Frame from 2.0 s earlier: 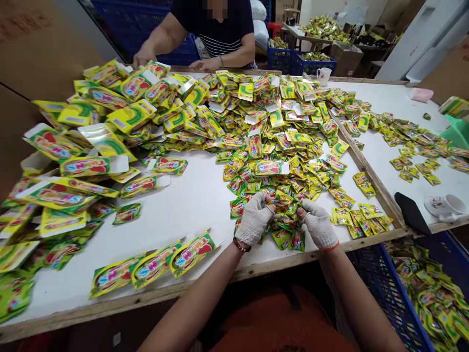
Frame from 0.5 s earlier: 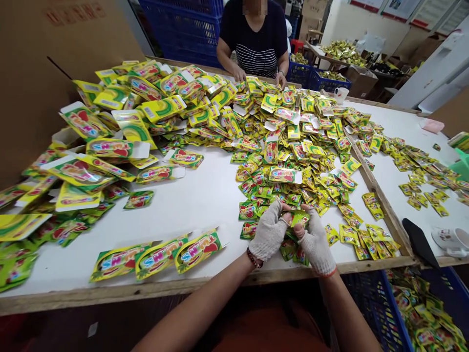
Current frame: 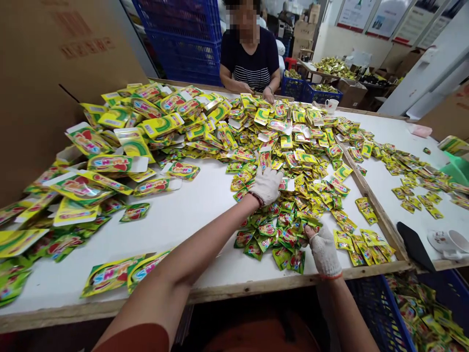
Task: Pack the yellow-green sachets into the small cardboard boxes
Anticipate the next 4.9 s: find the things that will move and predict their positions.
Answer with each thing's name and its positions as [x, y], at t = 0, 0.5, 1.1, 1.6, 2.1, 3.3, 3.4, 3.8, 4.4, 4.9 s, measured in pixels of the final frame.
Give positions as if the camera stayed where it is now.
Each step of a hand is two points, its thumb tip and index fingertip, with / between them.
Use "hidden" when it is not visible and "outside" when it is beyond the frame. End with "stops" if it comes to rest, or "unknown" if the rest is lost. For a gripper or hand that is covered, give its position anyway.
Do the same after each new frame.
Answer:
yellow-green cardboard box: [282, 184] [284, 227] [283, 230] [287, 233] [284, 227] [284, 229] [280, 231] [238, 244] [148, 271] [148, 271]
bunch of yellow-green sachets: [311, 228] [304, 219] [301, 227] [301, 226] hidden hidden hidden hidden hidden hidden
left hand: [279, 191]/[283, 174] [279, 235]/[279, 215] [279, 239]/[281, 225] [277, 242]/[285, 222] [277, 238]/[282, 218] stops
right hand: [305, 226]/[304, 218] [298, 218]/[297, 216] [296, 230]/[293, 223] [295, 228]/[293, 225] [293, 231]/[289, 225] [288, 235]/[286, 234] [279, 243]/[278, 247] [281, 239]/[277, 235] [315, 212]/[319, 210] [316, 222]/[319, 219]

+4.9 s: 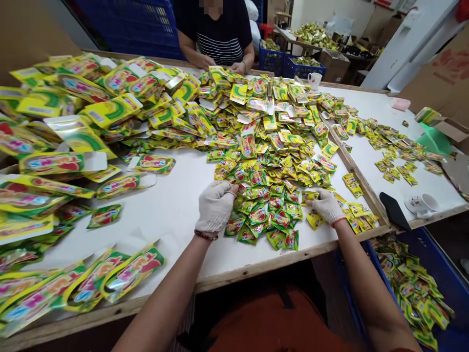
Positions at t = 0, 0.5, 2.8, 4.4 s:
yellow-green cardboard box: [248, 144] [248, 144] [258, 212] [266, 216]
bunch of yellow-green sachets: [311, 198] [272, 204] [279, 199] hidden
left hand: [238, 186]/[235, 197] [267, 209]/[263, 204] unknown
right hand: [307, 201]/[310, 199] [275, 200]/[275, 208] [270, 201]/[275, 202] [273, 221]/[271, 225]

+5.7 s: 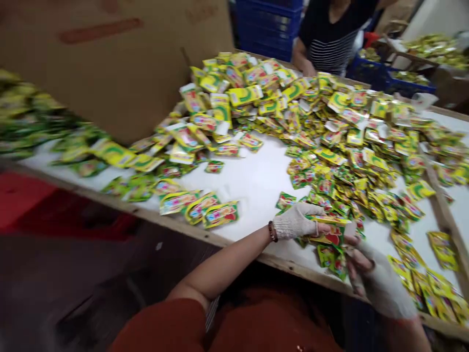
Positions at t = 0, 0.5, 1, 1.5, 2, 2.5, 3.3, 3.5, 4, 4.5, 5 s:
yellow-green cardboard box: [221, 214] [221, 214] [221, 214] [221, 214] [221, 214] [221, 214] [229, 206] [250, 214] [315, 251] [314, 252] [315, 258]
yellow-green cardboard box: [329, 231] [224, 210] [306, 245] [300, 247] [301, 251] [302, 254] [304, 246] [307, 266] [307, 266] [307, 266] hidden
left hand: [331, 232]/[325, 227] [219, 217]/[220, 214] [304, 239]/[300, 228] [300, 238]/[299, 237] [303, 240]/[298, 243] [297, 254]/[305, 256] [230, 207]/[232, 197] [252, 211]/[250, 200] [306, 243]/[300, 235] [308, 245]/[306, 237] [302, 253]/[314, 249]
right hand: [348, 249]/[337, 242] [316, 253]/[309, 245] [311, 240]/[310, 227] [309, 242]/[303, 238] [310, 243]/[305, 243] [312, 259]/[299, 253] [319, 237]/[315, 229] [314, 241]/[309, 233] [317, 247]/[316, 240] [317, 244]/[311, 243] [319, 257]/[310, 249]

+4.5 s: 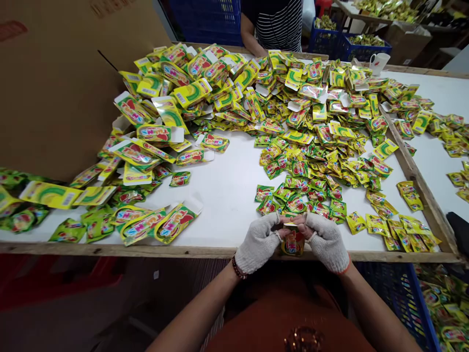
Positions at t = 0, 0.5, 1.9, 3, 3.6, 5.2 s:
yellow-green cardboard box: [144, 226] [144, 226] [144, 226] [144, 226] [144, 226] [161, 223]
yellow-green cardboard box: [176, 222] [176, 222] [295, 237] [290, 301] [290, 305] hidden
left hand: [290, 229]/[289, 221] [284, 238]/[294, 231] [293, 237]/[287, 222] [293, 279]/[289, 281] [288, 279]/[289, 287] [157, 226]/[163, 213]
right hand: [297, 226]/[292, 226] [301, 237]/[291, 232] [305, 237]/[303, 223] [296, 279]/[293, 284] [301, 290]/[290, 285] unknown

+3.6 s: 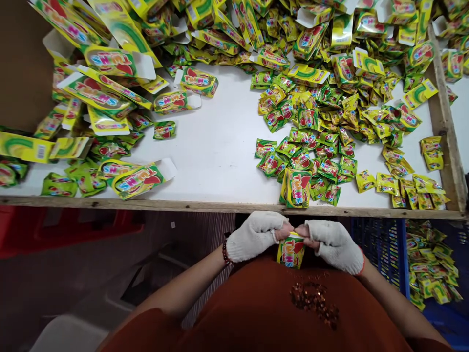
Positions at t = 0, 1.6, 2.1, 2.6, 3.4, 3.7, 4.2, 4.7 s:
yellow-green cardboard box: [116, 170] [116, 170] [116, 170] [116, 170] [116, 170] [116, 170] [116, 170] [150, 154]
yellow-green cardboard box: [139, 181] [147, 177] [253, 166] [296, 190] [292, 199] [296, 200] [281, 202] [281, 202]
left hand: [290, 231]/[290, 237] [147, 179]/[151, 167] [250, 162]/[240, 141] [288, 187]/[289, 178] [296, 182]/[290, 184] [292, 196]/[294, 197] [179, 163]/[189, 153] [149, 157]/[153, 154]

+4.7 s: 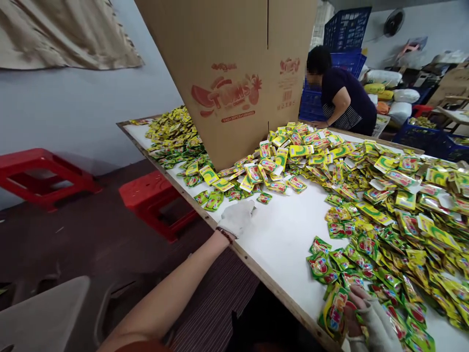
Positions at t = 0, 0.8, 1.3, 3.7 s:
yellow-green cardboard box: [251, 209] [322, 275] [313, 286] outside
left hand: [253, 212]/[253, 211] [320, 277]/[314, 261] [310, 270]/[307, 263] outside
right hand: [350, 308]/[348, 289] [330, 281]/[331, 265] [323, 280]/[322, 259] outside

